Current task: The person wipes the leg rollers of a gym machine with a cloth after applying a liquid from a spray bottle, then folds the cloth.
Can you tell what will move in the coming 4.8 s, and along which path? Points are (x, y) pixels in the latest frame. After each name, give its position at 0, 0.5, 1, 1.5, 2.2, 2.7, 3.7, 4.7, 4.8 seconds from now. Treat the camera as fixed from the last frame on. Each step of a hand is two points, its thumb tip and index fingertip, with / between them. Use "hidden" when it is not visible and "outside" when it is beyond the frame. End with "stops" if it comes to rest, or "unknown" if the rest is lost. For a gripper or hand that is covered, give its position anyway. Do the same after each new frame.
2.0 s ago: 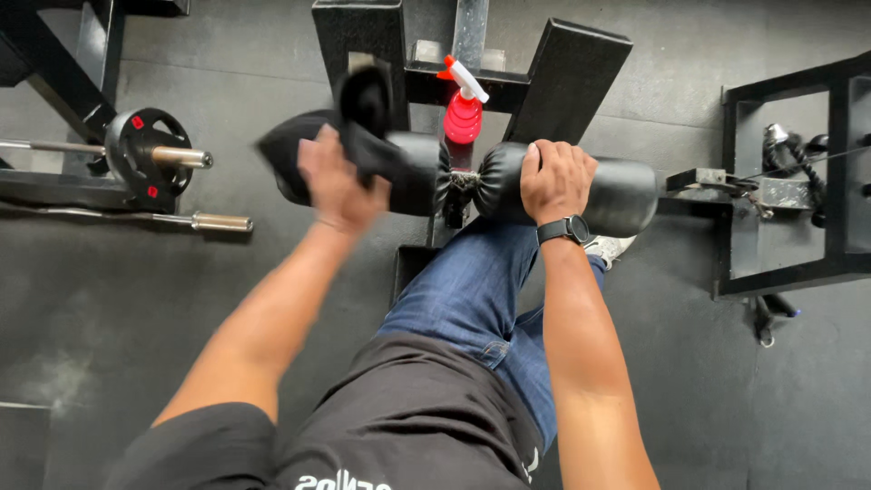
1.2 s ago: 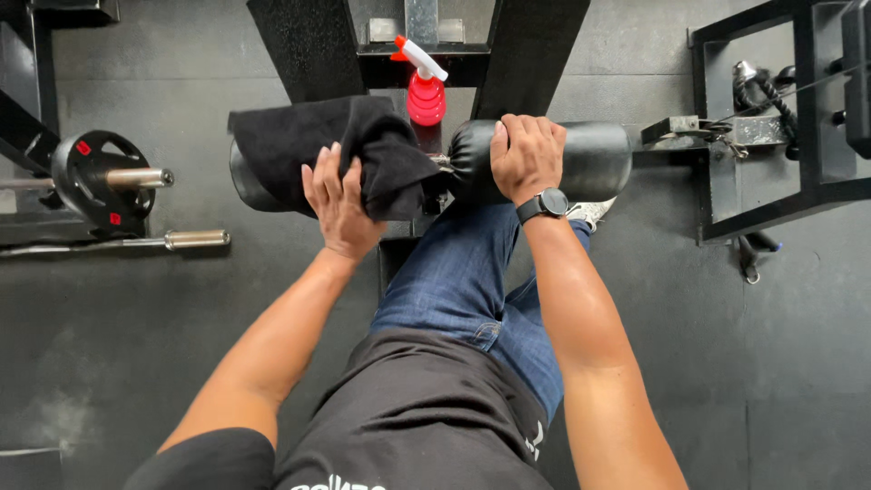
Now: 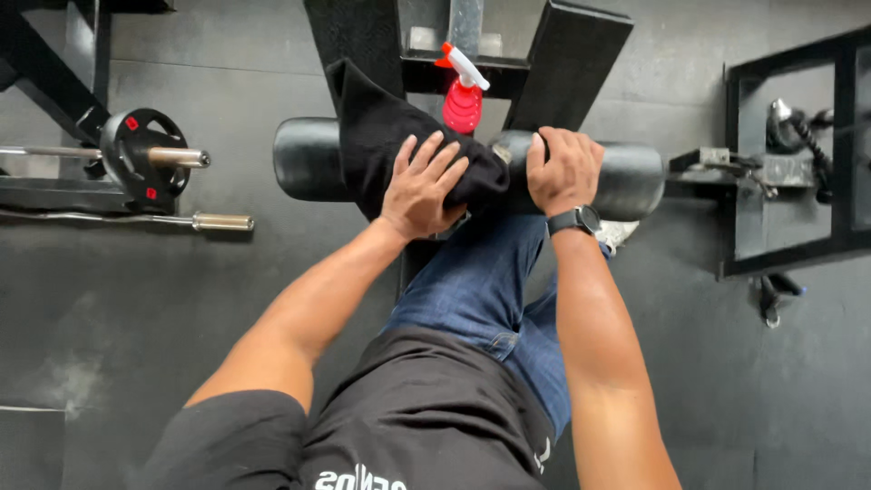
black cloth: (406, 150) (334, 151) (312, 138) (370, 127) (459, 156) (445, 153) (588, 227) (649, 290) (630, 289)
left hand: (465, 208)/(471, 162) (392, 132)/(372, 132) (346, 144)/(333, 133) (402, 133)/(389, 124) (477, 218)/(466, 173) (473, 211)/(478, 146) (605, 286)/(607, 243) (611, 268)/(618, 250) (623, 252)/(642, 210)
right hand: (535, 133)/(544, 128) (535, 135)/(546, 131) (538, 145)/(546, 134) (588, 158)/(620, 136) (582, 159)/(616, 137) (585, 156)/(620, 135) (611, 308)/(649, 268) (697, 348)/(707, 307) (633, 310)/(693, 299)

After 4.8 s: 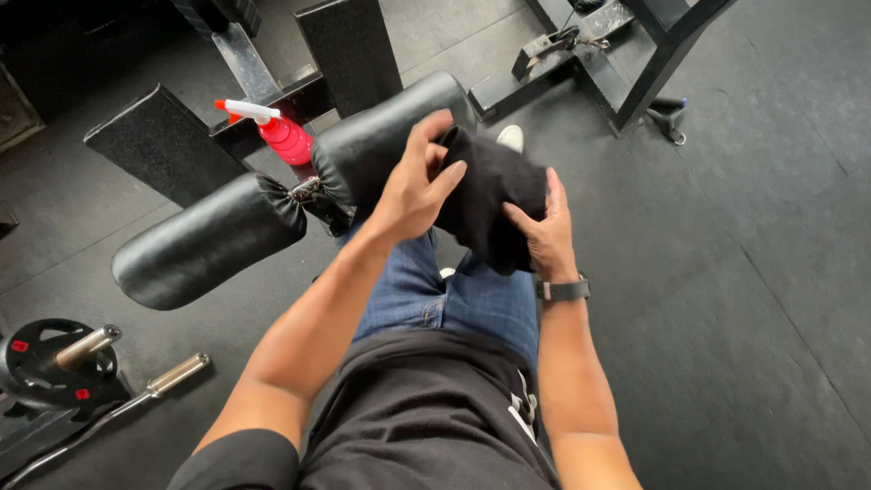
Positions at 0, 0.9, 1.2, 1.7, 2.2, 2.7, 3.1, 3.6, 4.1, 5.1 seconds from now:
black cloth: (493, 197) (517, 184) (546, 166) (549, 165) (632, 147) (563, 199) (573, 197) (573, 213) (568, 215) (596, 160)
left hand: (457, 172)/(448, 131) (458, 170)/(477, 108) (406, 143)/(438, 102) (412, 123)/(435, 103) (455, 25)/(457, 20) (496, 141)/(483, 152) (473, 141)/(470, 150) (478, 157)/(474, 152) (471, 165)/(492, 157) (494, 131)/(476, 151)
right hand: (510, 212)/(552, 172) (582, 205)/(613, 178) (680, 238)/(689, 170) (686, 232)/(676, 205) (854, 188)/(857, 156) (684, 203)/(657, 197) (669, 212)/(660, 199) (656, 224)/(661, 203) (669, 223)/(694, 225) (693, 204)/(686, 206)

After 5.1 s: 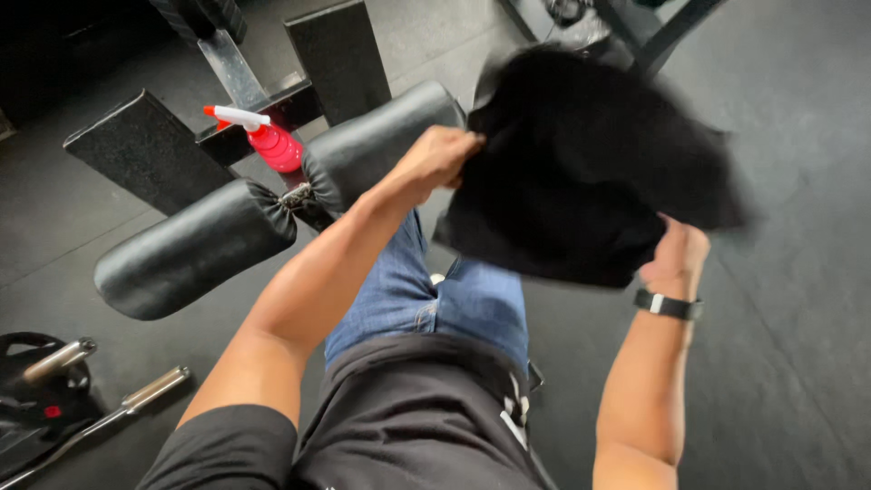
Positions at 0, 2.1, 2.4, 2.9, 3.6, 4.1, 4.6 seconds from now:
black cloth: (585, 170) (635, 333) (635, 287) (584, 237) (566, 210) (472, 101) (407, 151)
left hand: (488, 141)/(471, 161) (452, 280)/(440, 271) (642, 258)/(651, 231) (598, 200)/(584, 166) (523, 208)/(514, 189) (430, 114)/(414, 78) (375, 195)/(372, 162)
right hand: (677, 213)/(669, 214) (860, 381)/outside (683, 188)/(646, 203) (641, 249)/(591, 223) (602, 204)/(616, 201) (512, 141)/(523, 114) (435, 196)/(431, 164)

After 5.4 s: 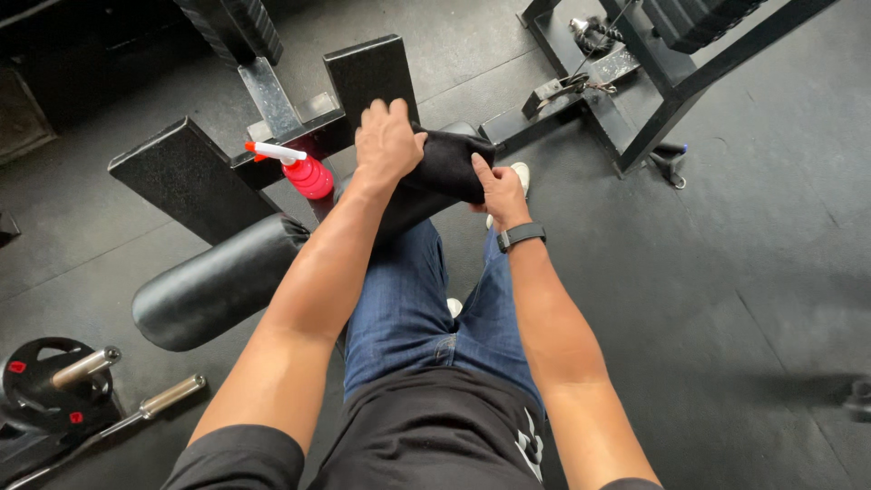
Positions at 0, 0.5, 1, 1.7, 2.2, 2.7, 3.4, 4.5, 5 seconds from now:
black cloth: (446, 163) (436, 231) (230, 281) (246, 228) (185, 253) (140, 284) (246, 232) (184, 299) (223, 260)
left hand: (433, 139)/(409, 113) (434, 292)/(422, 174) (248, 287)/(224, 289) (267, 223)/(249, 196) (217, 253)/(192, 241) (168, 269)/(147, 266) (269, 243)/(257, 222) (228, 304)/(190, 288) (249, 273)/(212, 263)
right hand: (468, 151)/(480, 171) (453, 239)/(452, 207) (390, 164)/(396, 139) (400, 149)/(417, 142) (402, 148)/(416, 142) (402, 149)/(417, 143) (404, 148)/(418, 142) (369, 171)/(369, 148) (294, 257)/(274, 235)

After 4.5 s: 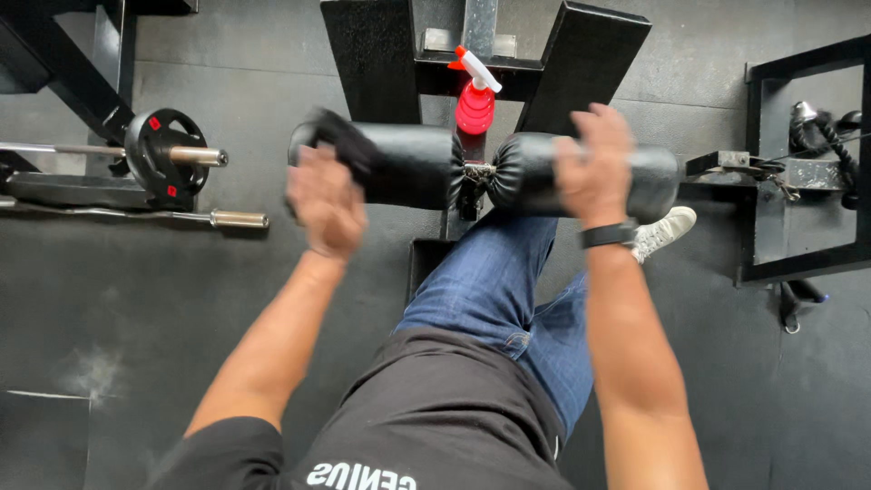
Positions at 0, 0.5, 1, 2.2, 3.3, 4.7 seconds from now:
black cloth: (333, 157) (385, 144) (402, 181) (309, 100) (330, 106) (459, 150)
left hand: (361, 183)/(344, 150) (397, 168)/(376, 141) (435, 209)/(417, 191) (328, 119)/(325, 97) (354, 106)/(348, 97) (478, 157)/(489, 140)
right hand: (554, 142)/(569, 121) (436, 177)/(430, 148) (439, 166)/(431, 146) (397, 182)/(418, 135) (413, 220)/(417, 159) (413, 248)/(420, 192)

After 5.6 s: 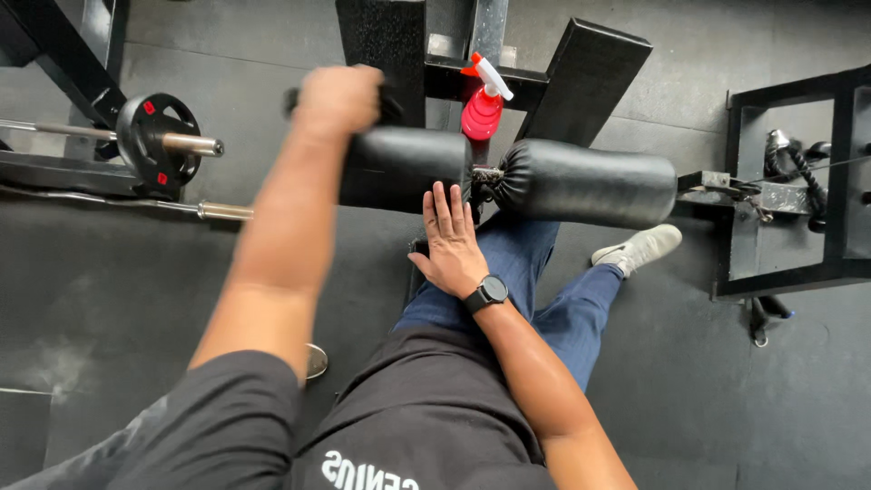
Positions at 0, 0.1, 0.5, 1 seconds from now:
black cloth: (347, 103) (414, 115) (348, 103) (349, 101)
left hand: (379, 111)/(380, 101) (439, 130)/(446, 121) (372, 108)/(373, 98) (372, 113)/(374, 92)

